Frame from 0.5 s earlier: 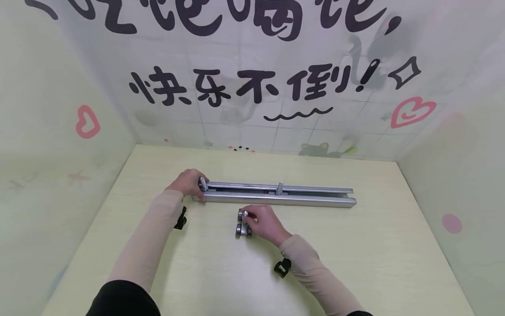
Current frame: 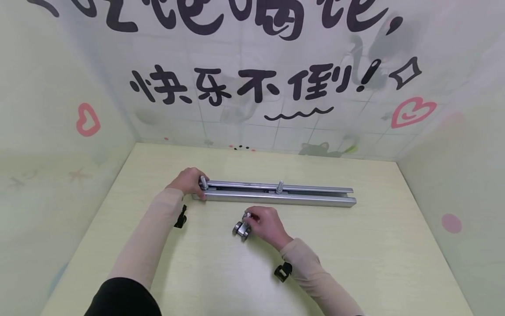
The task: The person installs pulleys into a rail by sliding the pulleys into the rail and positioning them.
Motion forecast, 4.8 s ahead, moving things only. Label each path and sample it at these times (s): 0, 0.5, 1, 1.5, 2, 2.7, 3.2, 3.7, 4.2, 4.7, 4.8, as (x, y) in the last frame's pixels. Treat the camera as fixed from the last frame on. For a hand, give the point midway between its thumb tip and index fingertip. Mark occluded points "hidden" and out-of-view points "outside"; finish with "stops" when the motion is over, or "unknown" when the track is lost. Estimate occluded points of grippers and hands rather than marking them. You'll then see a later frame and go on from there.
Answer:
metal four-wheel pulley with bolt: (245, 226) (248, 226) (249, 226) (248, 227) (248, 229) (251, 225) (269, 216) (292, 213) (311, 213) (329, 213) (334, 213)
right hand: (237, 217) (240, 218) (241, 220) (240, 225) (239, 227) (244, 222) (263, 213) (286, 210) (306, 210) (326, 210) (331, 210)

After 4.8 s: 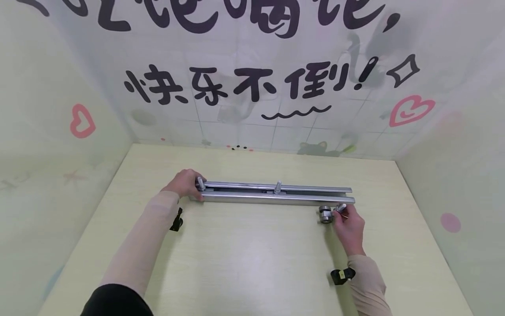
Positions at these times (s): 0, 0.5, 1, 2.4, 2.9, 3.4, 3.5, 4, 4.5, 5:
metal four-wheel pulley with bolt: (332, 213) (351, 214) (361, 213) (365, 196) (361, 195) (355, 194) (354, 194) (350, 194) (346, 193) (342, 192)
right hand: (330, 210) (350, 210) (360, 208) (363, 191) (360, 189) (354, 188) (354, 188) (349, 188) (344, 188) (339, 189)

